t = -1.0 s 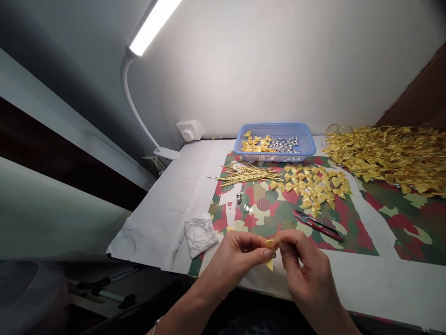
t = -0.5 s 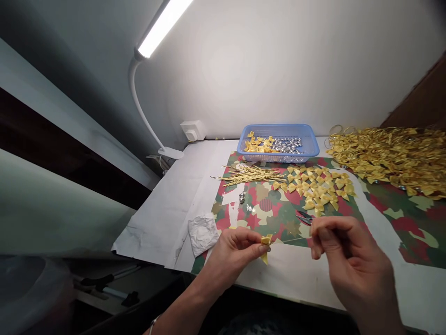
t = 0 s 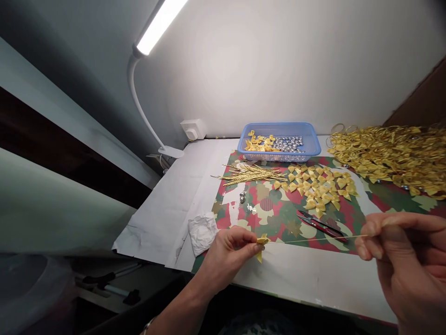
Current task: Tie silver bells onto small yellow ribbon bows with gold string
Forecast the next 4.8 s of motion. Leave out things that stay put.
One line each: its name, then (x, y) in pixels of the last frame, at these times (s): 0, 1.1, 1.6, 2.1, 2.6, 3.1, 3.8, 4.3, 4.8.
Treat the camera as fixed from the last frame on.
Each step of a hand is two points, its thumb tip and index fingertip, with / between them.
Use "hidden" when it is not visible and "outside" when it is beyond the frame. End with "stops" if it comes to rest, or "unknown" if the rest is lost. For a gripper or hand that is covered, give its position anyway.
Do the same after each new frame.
yellow ribbon bow with gold loop: (261, 247) (285, 251) (286, 245) (293, 243) (266, 236) (255, 235) (258, 236) (261, 240) (260, 240)
red-handled thread snips: (321, 226) (321, 226) (321, 226) (316, 214) (288, 252) (277, 247) (279, 247) (279, 248) (295, 237)
left hand: (262, 245)/(262, 249) (280, 263)/(289, 278) (285, 248)/(285, 254) (298, 246)/(297, 245) (266, 241)/(269, 234) (254, 241)/(255, 233) (253, 243)/(257, 233) (263, 249)/(264, 240) (263, 245)/(261, 229)
right hand: (378, 224)/(387, 226) (326, 249)/(326, 259) (335, 227)/(325, 224) (331, 221)/(318, 220) (296, 262)/(288, 261) (284, 257)/(278, 253) (286, 258)/(281, 252) (290, 256)/(283, 257) (301, 247)/(292, 243)

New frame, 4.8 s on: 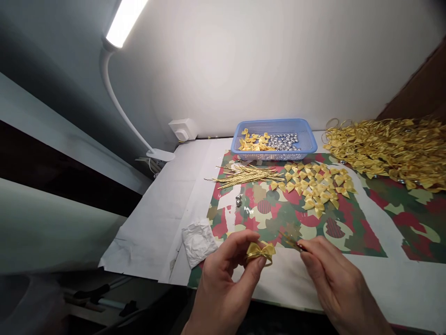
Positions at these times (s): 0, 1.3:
yellow ribbon bow with gold loop: (261, 251) (271, 246)
red-handled thread snips: (297, 245) (317, 239)
left hand: (264, 256)/(261, 238) (258, 240)/(262, 252)
right hand: (303, 255)/(294, 250) (288, 256)/(283, 265)

